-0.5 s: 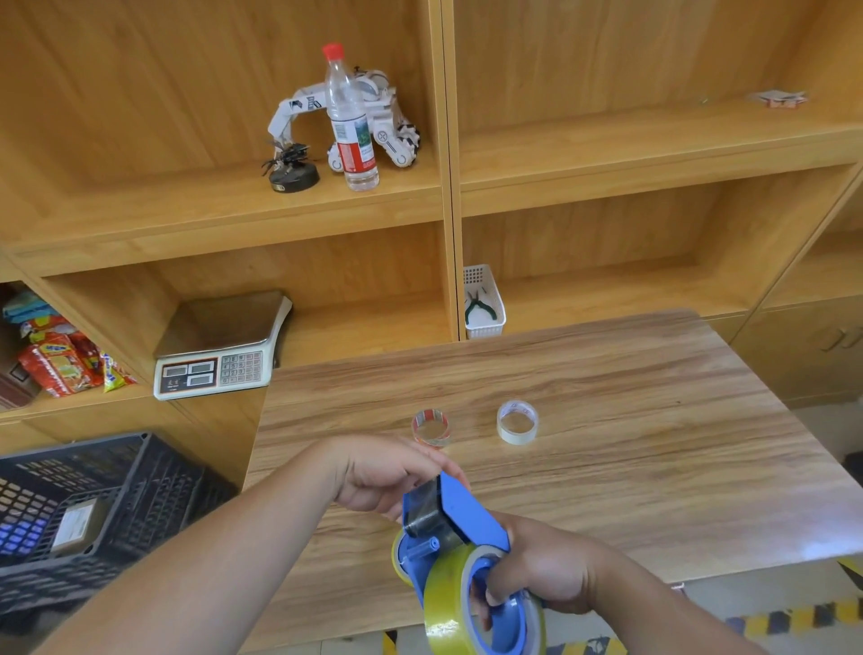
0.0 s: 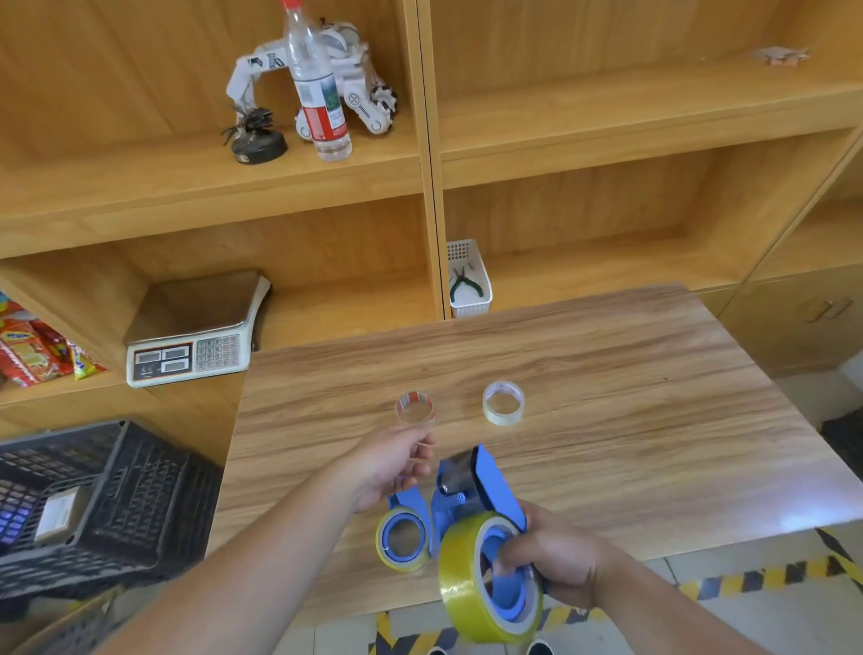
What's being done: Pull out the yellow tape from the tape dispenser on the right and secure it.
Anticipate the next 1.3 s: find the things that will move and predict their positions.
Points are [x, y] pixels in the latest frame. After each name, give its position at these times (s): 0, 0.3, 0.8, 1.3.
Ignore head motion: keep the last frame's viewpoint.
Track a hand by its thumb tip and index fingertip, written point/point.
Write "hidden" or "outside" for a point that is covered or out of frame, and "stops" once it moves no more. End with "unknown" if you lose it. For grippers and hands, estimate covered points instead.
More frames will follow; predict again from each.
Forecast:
blue tape dispenser with yellow tape: [485, 547] [507, 515] [510, 512] [509, 506]
left hand: [428, 431]/[437, 442] [451, 474]/[458, 490] [494, 531]/[487, 521] [494, 523]/[490, 519]
right hand: [500, 578]/[466, 549] [521, 542]/[502, 507] [519, 527]/[520, 500] [519, 514]/[519, 490]

